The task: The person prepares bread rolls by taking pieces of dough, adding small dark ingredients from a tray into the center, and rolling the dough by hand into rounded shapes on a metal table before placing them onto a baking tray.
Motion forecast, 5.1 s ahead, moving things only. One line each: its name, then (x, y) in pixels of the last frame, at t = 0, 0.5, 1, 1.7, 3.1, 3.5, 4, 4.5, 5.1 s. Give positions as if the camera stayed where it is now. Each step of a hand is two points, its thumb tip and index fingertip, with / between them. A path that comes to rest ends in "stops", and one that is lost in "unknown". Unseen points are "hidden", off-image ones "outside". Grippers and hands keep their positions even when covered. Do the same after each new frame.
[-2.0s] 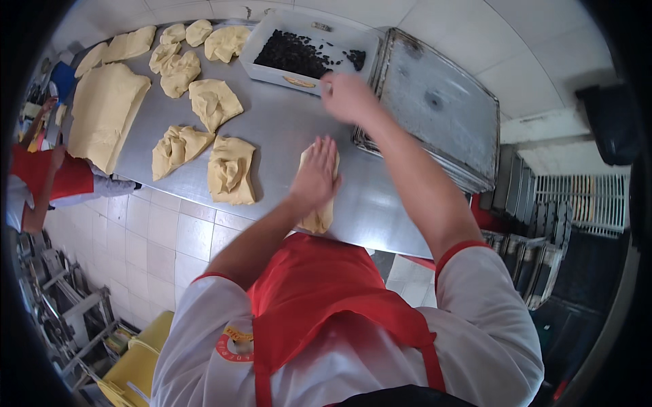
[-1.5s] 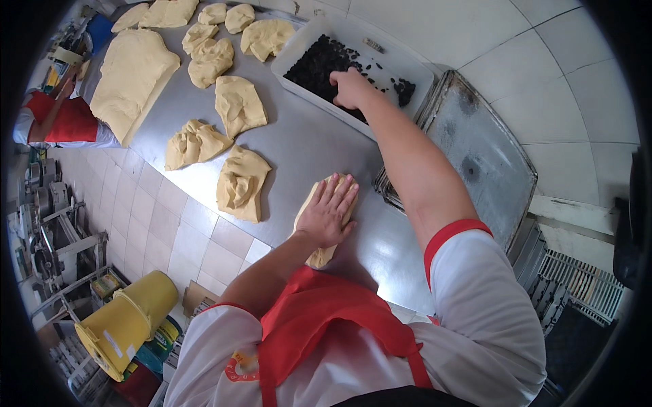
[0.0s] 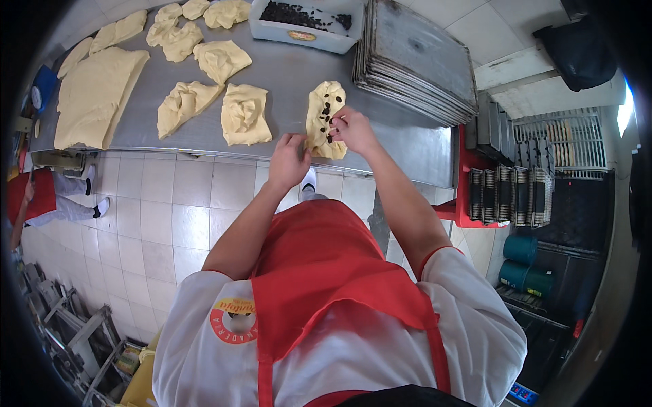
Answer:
piece of pale yellow dough: (326, 121) (324, 124) (320, 129) (323, 134) (324, 130) (324, 132) (329, 130) (322, 133) (324, 136)
left hand: (307, 151)/(304, 138) (312, 115)/(307, 101) (335, 97)/(321, 80) (318, 130)/(317, 106) (317, 143)/(306, 115) (315, 147)/(304, 123) (334, 110)/(323, 93) (320, 151)/(305, 115) (317, 159)/(303, 130)
right hand: (333, 119)/(332, 117) (332, 90)/(334, 92) (328, 36)/(325, 31) (328, 139)/(331, 110) (326, 149)/(344, 109) (326, 150)/(339, 116) (355, 108)/(355, 104) (328, 153)/(339, 114) (329, 156)/(342, 120)

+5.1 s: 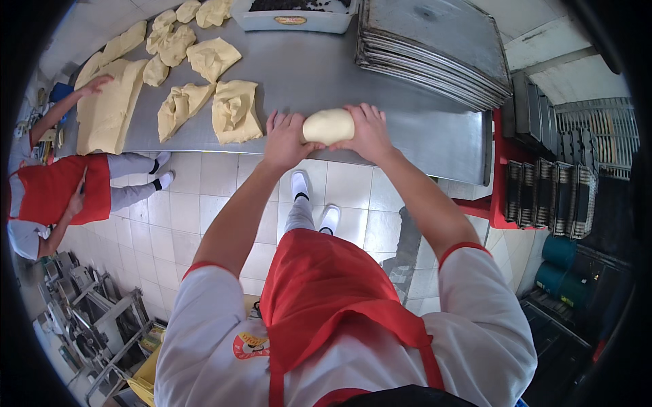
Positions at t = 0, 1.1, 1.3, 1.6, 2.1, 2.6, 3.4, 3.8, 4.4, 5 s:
piece of pale yellow dough: (329, 126) (331, 144) (332, 130) (328, 128) (327, 94) (329, 99) (330, 94) (332, 92) (336, 96) (335, 109)
left hand: (320, 152)/(304, 120) (332, 153)/(307, 127) (332, 138)/(316, 112) (328, 127)/(305, 99) (323, 80)/(305, 63) (326, 98)/(314, 80) (327, 92)/(314, 73) (333, 89)/(319, 72) (333, 94)/(326, 80) (331, 106)/(326, 88)
right hand: (332, 148)/(345, 107) (355, 130)/(357, 120) (366, 115)/(347, 111) (352, 115)/(347, 105) (336, 85)/(344, 74) (329, 102)/(341, 85) (327, 99)/(346, 81) (331, 98)/(349, 79) (334, 94)/(348, 79) (338, 104)/(345, 90)

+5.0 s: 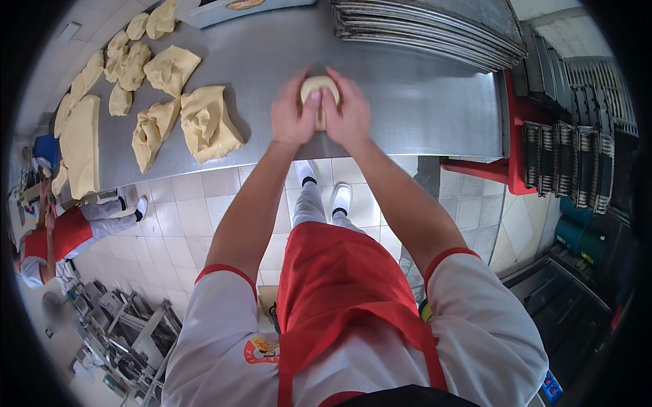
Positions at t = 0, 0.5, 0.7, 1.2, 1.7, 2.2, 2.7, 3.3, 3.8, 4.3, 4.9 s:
piece of pale yellow dough: (320, 97) (337, 104) (315, 82) outside outside outside outside stops
piece of pale yellow dough: (209, 124) (209, 124) (209, 124) (209, 124) (209, 124) (209, 124) (202, 110) (225, 130) (258, 142) (266, 103) (267, 94)
left hand: (314, 94)/(305, 73) (326, 129)/(349, 90) (319, 81)/(327, 62) outside outside (238, 152)/(211, 147) (199, 100)/(197, 93) (209, 147)/(202, 90) (235, 88)/(245, 87) (256, 156)/(259, 133) (261, 120)/(262, 121)
right hand: (322, 91)/(328, 71) (433, 118)/(437, 104) (447, 199)/(450, 193) (441, 210)/(442, 206) (503, 23)/(501, 9) outside (303, 142)/(306, 134) (236, 145)/(254, 97) (238, 78)/(258, 88) (295, 148)/(280, 133) (269, 142)/(269, 135)

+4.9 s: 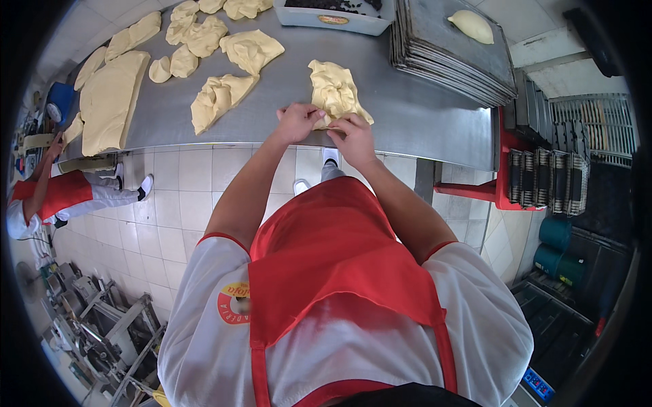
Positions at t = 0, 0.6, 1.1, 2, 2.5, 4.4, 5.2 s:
handful of dark raisins: hidden hidden hidden hidden hidden (336, 65) (333, 92)
left hand: (324, 114)/(319, 117) (348, 126)/(336, 94) (317, 74)/(309, 67) (332, 113)/(327, 94) (330, 128)/(324, 109) (318, 109)/(297, 83) (319, 122)/(314, 106)
right hand: (330, 133)/(332, 126) (436, 187)/(444, 182) (375, 96)/(377, 88) (339, 112)/(337, 94) (345, 127)/(345, 109) (331, 62)/(332, 58) (339, 105)/(341, 98)

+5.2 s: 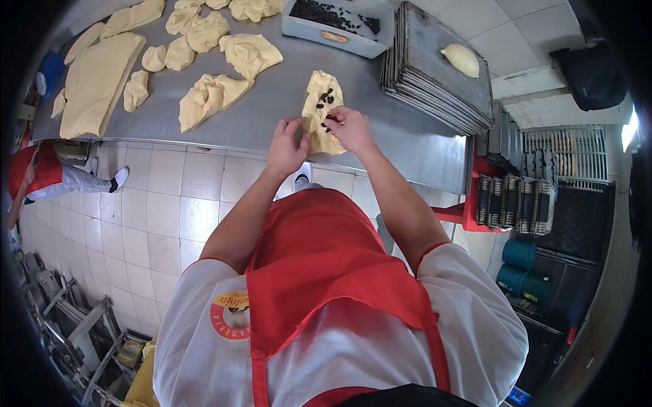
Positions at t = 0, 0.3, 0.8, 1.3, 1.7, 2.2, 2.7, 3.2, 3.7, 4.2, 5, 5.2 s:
piece of pale yellow dough: (324, 114) (324, 114) (330, 107) (328, 106) (324, 114) (325, 125) (328, 116) (328, 118) (327, 130) (328, 129) (340, 117) (341, 124)
left hand: (306, 136)/(303, 119) (306, 130)/(305, 115) (323, 103)/(318, 78) (313, 77)/(300, 57) (310, 90)/(307, 82) (319, 120)/(321, 94) (317, 123)/(316, 86) (317, 128)/(315, 94) (316, 143)/(311, 108) (319, 142)/(313, 112) (332, 95)/(315, 79) (344, 104)/(323, 79)
right hand: (327, 121)/(329, 114) (332, 107)/(332, 105) (342, 119)/(347, 115) (340, 101)/(337, 98) (325, 87)/(327, 79) (329, 123)/(329, 100) (327, 124)/(336, 95) (326, 133)/(335, 101) (327, 144)/(335, 108) (328, 151)/(341, 111) (367, 99)/(368, 94) (345, 102)/(351, 95)

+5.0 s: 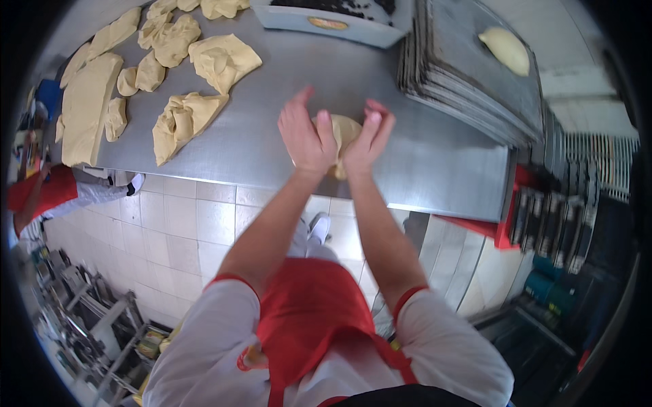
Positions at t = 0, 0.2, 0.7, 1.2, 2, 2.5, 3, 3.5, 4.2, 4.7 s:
piece of pale yellow dough: (337, 139) (340, 145) (328, 151) (329, 144) (329, 149) (330, 161) (327, 149) (331, 133) (329, 121) (336, 138)
left hand: (325, 107)/(302, 86) (344, 118)/(315, 84) (318, 169)/(302, 124) (318, 168)/(301, 127) (321, 175)/(308, 133) (327, 186)/(307, 136) (328, 159)/(300, 115) (325, 122)/(308, 94) (327, 122)/(312, 92) (334, 144)/(315, 109)
right hand: (377, 108)/(380, 99) (348, 113)/(358, 99) (332, 172)/(350, 123) (330, 169)/(356, 127) (328, 176)/(356, 133) (329, 180)/(358, 142) (364, 141)/(360, 127) (347, 124)/(352, 106) (331, 123)/(351, 102) (333, 137)/(364, 116)

